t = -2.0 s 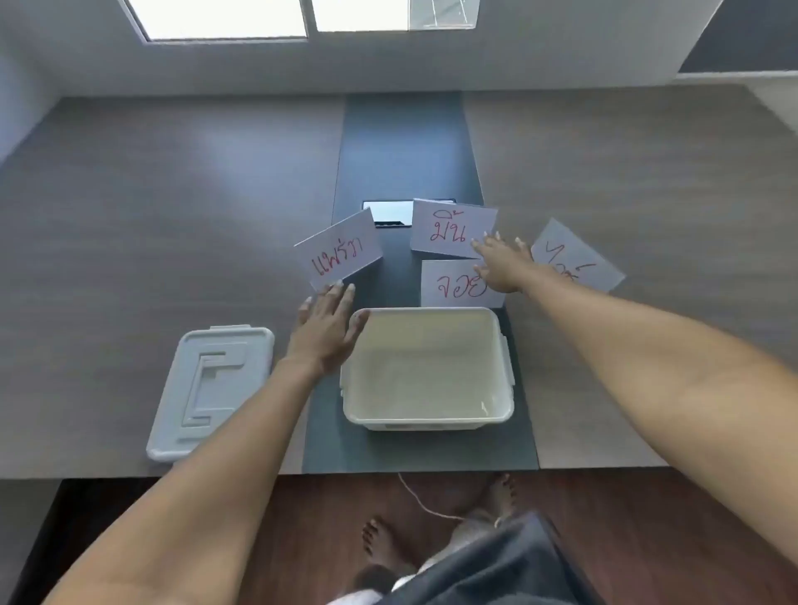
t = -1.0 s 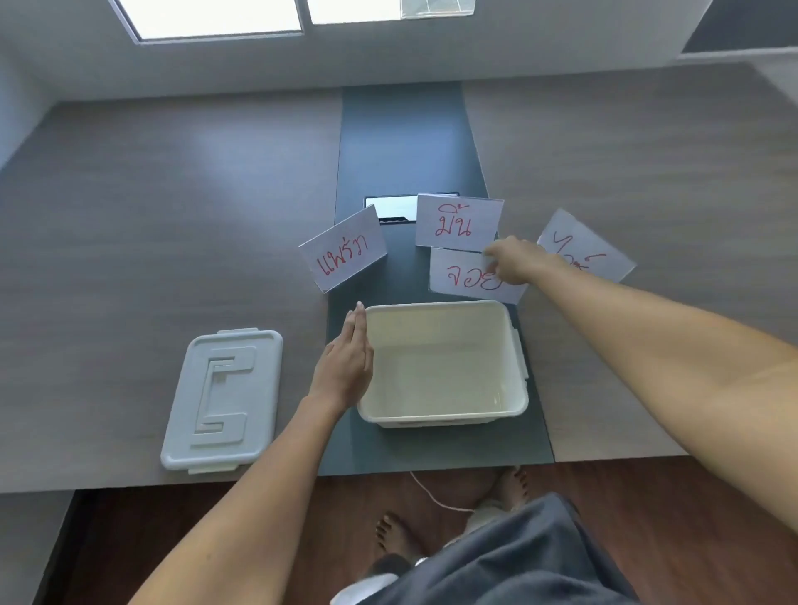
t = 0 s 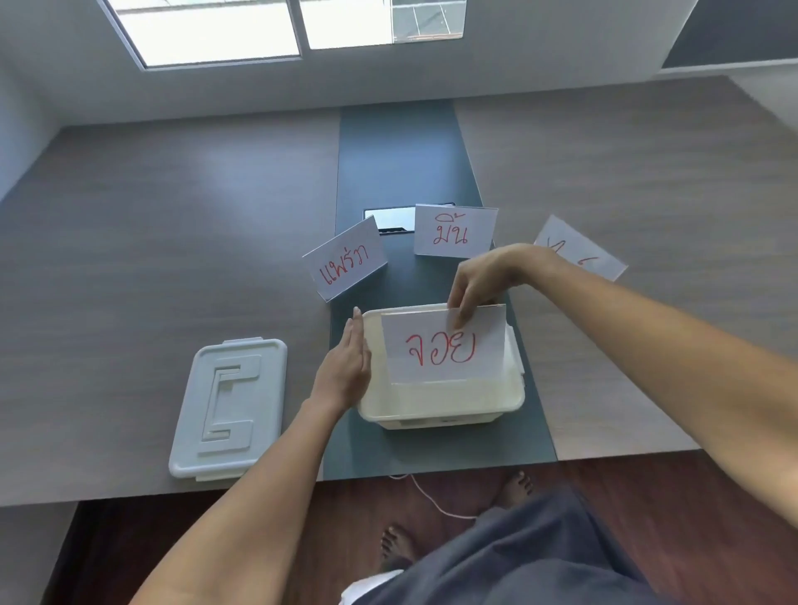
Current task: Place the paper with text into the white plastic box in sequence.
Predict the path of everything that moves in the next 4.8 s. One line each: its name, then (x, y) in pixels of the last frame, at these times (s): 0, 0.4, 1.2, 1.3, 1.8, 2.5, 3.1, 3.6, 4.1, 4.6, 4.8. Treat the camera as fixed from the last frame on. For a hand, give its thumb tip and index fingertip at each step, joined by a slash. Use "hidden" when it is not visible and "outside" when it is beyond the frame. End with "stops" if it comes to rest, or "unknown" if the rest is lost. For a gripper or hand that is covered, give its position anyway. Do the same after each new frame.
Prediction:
white card with red text จอย: (444, 344) (438, 390) (446, 403) (446, 403) (446, 403) (446, 403) (446, 403) hidden hidden hidden hidden
white card with red text ไอซ์: (577, 254) (577, 254) (577, 254) (577, 254) (577, 254) (564, 265) (509, 231) (455, 338) (448, 388) (450, 394) (450, 394)
right hand: (456, 324)/(449, 325) (454, 373)/(446, 375) (462, 278)/(461, 295) (479, 258)/(478, 269) (561, 258)/(575, 232) (572, 271)/(578, 262) (541, 218)/(523, 213) (474, 309)/(458, 314) (476, 372)/(454, 372) (454, 330)/(441, 332) (445, 280)/(436, 268)

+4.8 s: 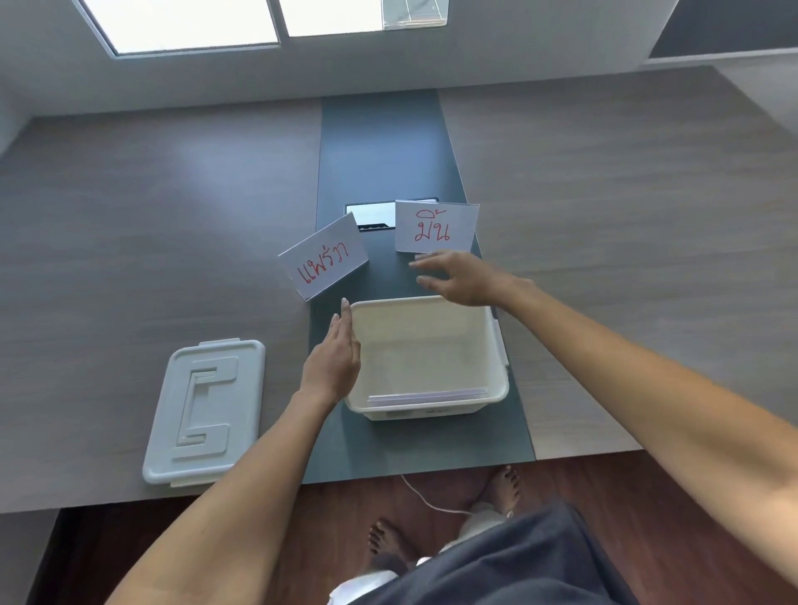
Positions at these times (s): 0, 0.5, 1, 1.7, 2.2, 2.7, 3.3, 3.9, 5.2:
white card with red text มิ้น: (435, 227) (435, 227) (435, 227) (431, 207) (422, 288) (419, 376) (425, 391) stops
white card with red text แพรวา: (324, 256) (324, 256) (324, 256) (324, 256) (324, 256) (324, 256) (324, 256) (324, 256) (385, 221)
right hand: (421, 281)/(412, 268) (435, 229)/(439, 200) (444, 221)/(450, 195) (463, 196)/(455, 194) (444, 262)/(442, 268) (437, 355)/(431, 356) (418, 334)/(417, 340) (354, 248)/(348, 222) (410, 197)/(394, 203)

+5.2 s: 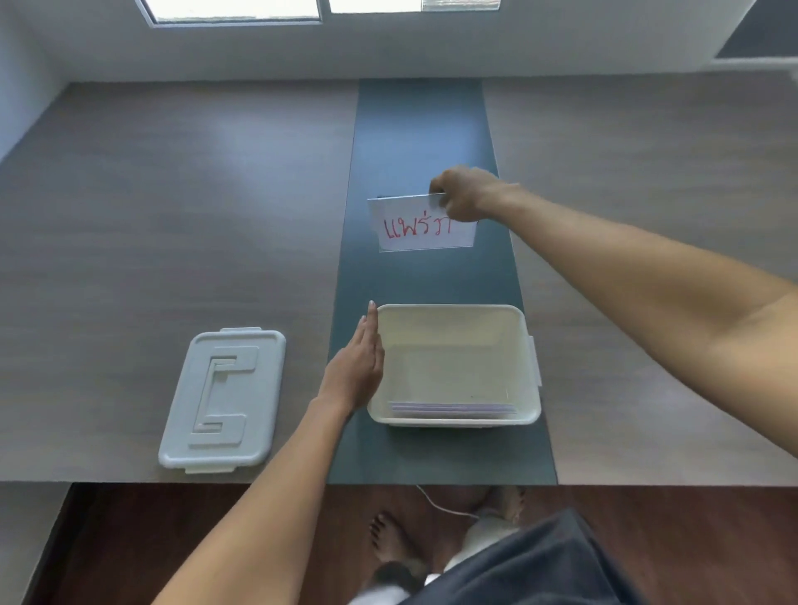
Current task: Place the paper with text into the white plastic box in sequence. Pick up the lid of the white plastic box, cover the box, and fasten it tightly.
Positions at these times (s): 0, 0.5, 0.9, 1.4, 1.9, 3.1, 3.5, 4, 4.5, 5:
white card with red text แพรวา: (423, 222) (454, 286) (455, 340) (449, 397) (450, 404) stops
left hand: (375, 338)/(372, 302) (374, 341)/(371, 307) (382, 341)/(378, 308) (375, 341)/(375, 309) (378, 339)/(375, 305) (219, 386)/(186, 360) (175, 442)/(133, 431) (209, 463)/(169, 471) (179, 449)/(183, 453) (144, 424)/(167, 418)
right hand: (452, 199)/(433, 203) (495, 266)/(474, 268) (493, 318)/(472, 321) (479, 377)/(464, 385) (452, 365)/(449, 369) (294, 312)/(286, 280) (236, 343)/(232, 315) (234, 361)/(235, 332) (222, 332)/(263, 318) (248, 308)/(264, 322)

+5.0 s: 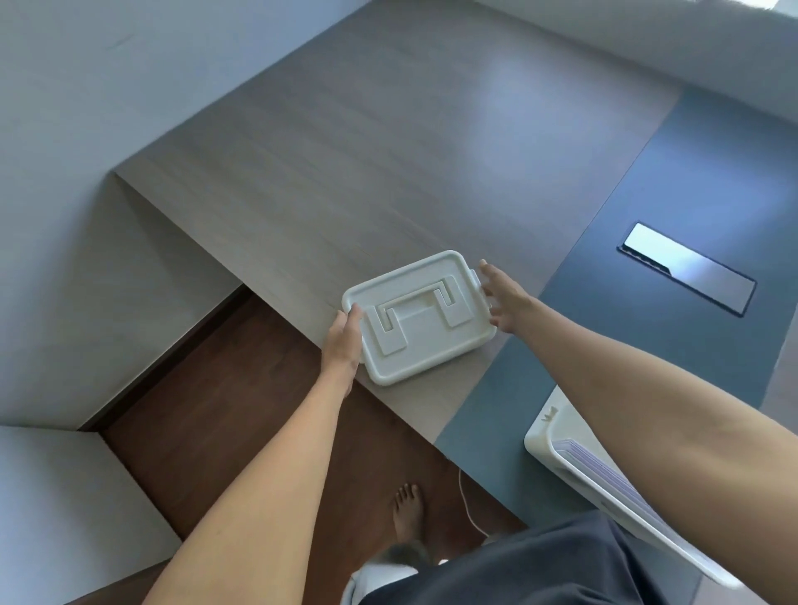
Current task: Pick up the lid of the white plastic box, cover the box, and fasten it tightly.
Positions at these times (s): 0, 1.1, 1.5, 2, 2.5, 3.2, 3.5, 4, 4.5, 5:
white plastic lid with handle: (420, 317) (669, 350) (676, 419) (663, 448) (662, 453) (660, 453) (657, 448) (656, 440) (668, 418) (697, 356)
white plastic box: (623, 483) (623, 483) (623, 483) (623, 483) (623, 483) (623, 483) (623, 483) (644, 467) (655, 444) (687, 379)
left hand: (358, 306)/(364, 309) (580, 295)/(564, 271) (581, 352)/(579, 326) (572, 372)/(573, 348) (574, 375)/(573, 353) (576, 370)/(571, 387) (576, 368)/(561, 371) (573, 365)/(581, 365) (598, 357)/(592, 345) (614, 315)/(635, 309)
right hand: (477, 262)/(473, 279) (795, 384)/(797, 387) outside (782, 504)/(787, 514) (781, 516)/(785, 524) (779, 497)/(748, 508) (767, 492)/(749, 499) (767, 488)/(757, 490) (776, 470)/(763, 460) (797, 409)/(774, 401)

